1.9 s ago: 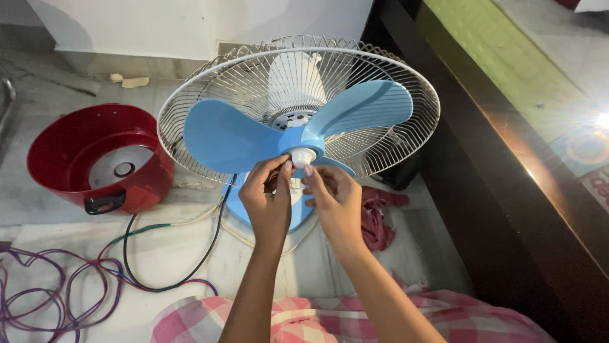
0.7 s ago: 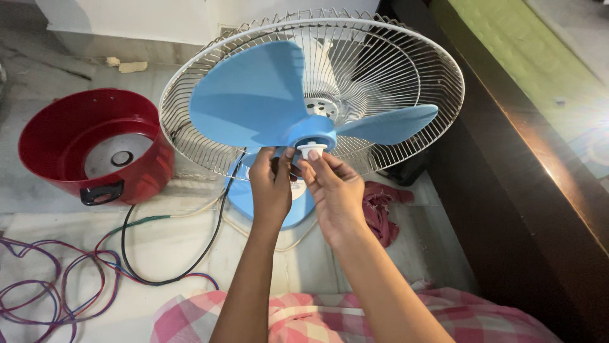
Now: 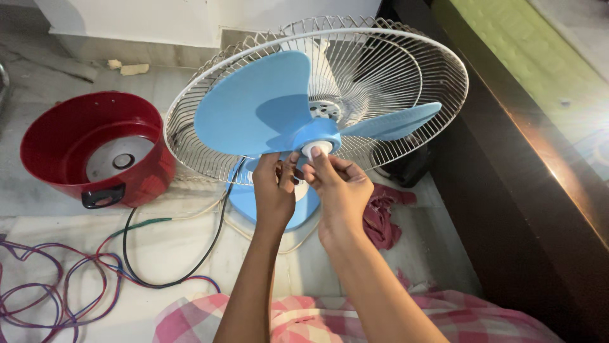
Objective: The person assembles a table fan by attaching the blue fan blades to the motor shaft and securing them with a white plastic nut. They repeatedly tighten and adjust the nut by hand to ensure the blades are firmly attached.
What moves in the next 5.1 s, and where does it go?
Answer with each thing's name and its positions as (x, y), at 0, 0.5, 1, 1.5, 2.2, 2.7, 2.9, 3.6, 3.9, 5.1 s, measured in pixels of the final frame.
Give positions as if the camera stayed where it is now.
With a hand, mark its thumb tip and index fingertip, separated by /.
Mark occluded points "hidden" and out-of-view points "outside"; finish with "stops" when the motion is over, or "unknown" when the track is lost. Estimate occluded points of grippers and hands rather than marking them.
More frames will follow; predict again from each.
table fan with wire grille: (319, 107) (315, 106) (319, 110) (318, 110) (316, 101) (312, 104) (314, 97) (307, 91) stops
left hand: (295, 154)/(296, 154) (294, 154)/(291, 160) (304, 156)/(296, 152) (308, 153)/(299, 159) (303, 145)/(276, 144) (311, 159)/(314, 165) (320, 158)/(307, 156) (323, 169)/(329, 158) (328, 163)/(309, 154) (300, 153)/(312, 159)
right hand: (318, 152)/(325, 159) (333, 149)/(309, 164) (332, 154)/(306, 173) (323, 153)/(320, 161) (327, 156)/(345, 162) (355, 147)/(351, 141) stops

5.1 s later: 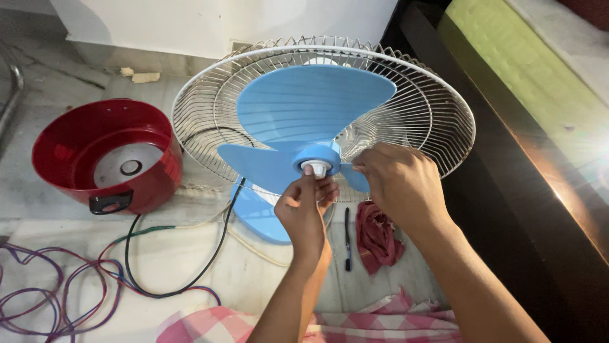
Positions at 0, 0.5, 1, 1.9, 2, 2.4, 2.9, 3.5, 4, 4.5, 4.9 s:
white plastic nut: (316, 169) (314, 167) (312, 166) (312, 170) (313, 170) (274, 245) (339, 259) (339, 228) (320, 169) (330, 178) (324, 170)
blue fan blades: (316, 155) (315, 155) (314, 154) (314, 156) (314, 156) (313, 157) (325, 162) (329, 161) (346, 157) (350, 164) (355, 161)
table fan with wire grille: (324, 119) (324, 119) (324, 119) (324, 119) (324, 119) (324, 119) (324, 119) (348, 132) (416, 137) (422, 157) (439, 153)
left hand: (307, 171)/(318, 178) (353, 189)/(340, 182) (321, 172)/(315, 176) (319, 184)/(300, 171) (319, 181)/(304, 166) (294, 198)/(283, 192) (273, 185)/(238, 184) (319, 168)/(329, 103) (334, 162)/(361, 41) (323, 153)/(378, 62) (330, 155)/(385, 71)
right hand: (366, 166)/(359, 165) (365, 166)/(359, 165) (361, 166)/(356, 166) (362, 167)/(359, 167) (362, 167)/(357, 166) (361, 168)/(355, 166) (328, 262)/(330, 245) (325, 235)/(334, 219) (307, 176)/(321, 158) (344, 177)/(331, 175) (324, 177)/(326, 169)

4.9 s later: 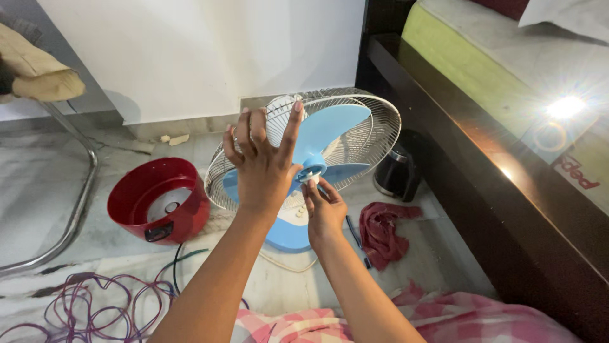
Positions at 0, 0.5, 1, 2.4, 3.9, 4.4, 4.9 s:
left hand: (301, 164)/(297, 109) (306, 154)/(285, 102) (302, 151)/(283, 109) (298, 159)/(285, 119) (303, 191)/(302, 193) (306, 178)/(299, 181) (313, 176)/(302, 176)
right hand: (311, 183)/(314, 177) (305, 183)/(316, 176) (306, 177)/(316, 174) (322, 174)/(305, 186) (313, 177)/(309, 193) (324, 180)/(329, 170) (319, 183)/(325, 186)

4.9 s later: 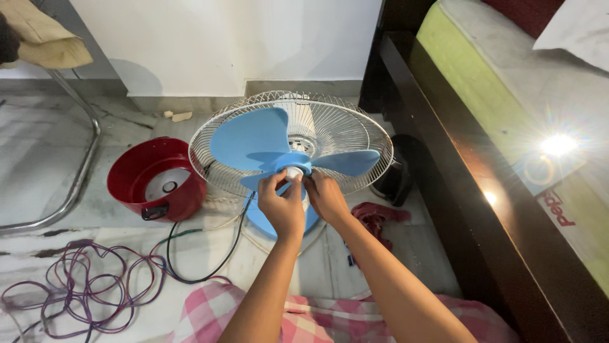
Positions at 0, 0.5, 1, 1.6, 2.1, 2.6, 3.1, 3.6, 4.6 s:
left hand: (299, 176)/(288, 174) (293, 193)/(298, 185) (297, 187)/(290, 183) (298, 192)/(293, 184) (294, 185)/(284, 181) (283, 180)/(286, 186) (297, 187)/(285, 184) (289, 183)/(283, 185) (297, 186)/(288, 181)

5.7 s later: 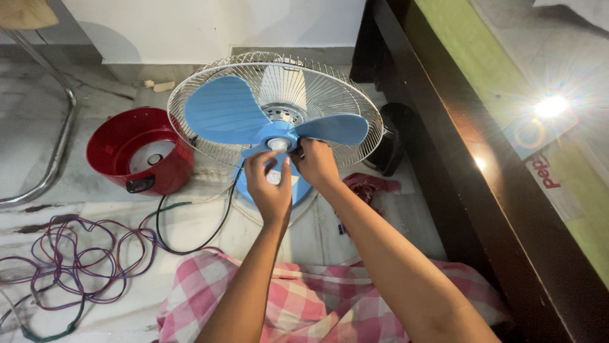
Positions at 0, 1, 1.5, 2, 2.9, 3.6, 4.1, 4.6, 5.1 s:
left hand: (288, 160)/(276, 153) (281, 148)/(272, 148) (281, 152)/(276, 141) (285, 165)/(285, 160) (281, 148)/(275, 148) (283, 151)/(274, 149) (280, 150)/(271, 142) (280, 149)/(274, 142) (278, 159)/(280, 153)

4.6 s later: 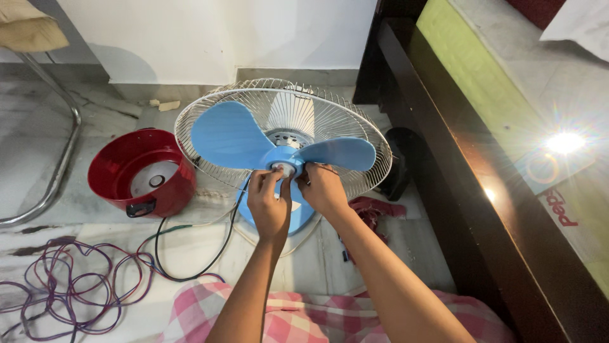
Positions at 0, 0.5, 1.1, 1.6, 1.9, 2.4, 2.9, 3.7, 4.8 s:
white plastic nut: (283, 170) (283, 169) (284, 169) (281, 167) (279, 165) (281, 166) (292, 169) (296, 172) (299, 174)
left hand: (288, 177)/(282, 170) (286, 187)/(288, 181) (289, 182)/(285, 180) (288, 173)/(280, 170) (286, 184)/(287, 176) (289, 189)/(292, 179) (273, 188)/(277, 166) (283, 172)/(277, 159) (285, 173)/(278, 164)

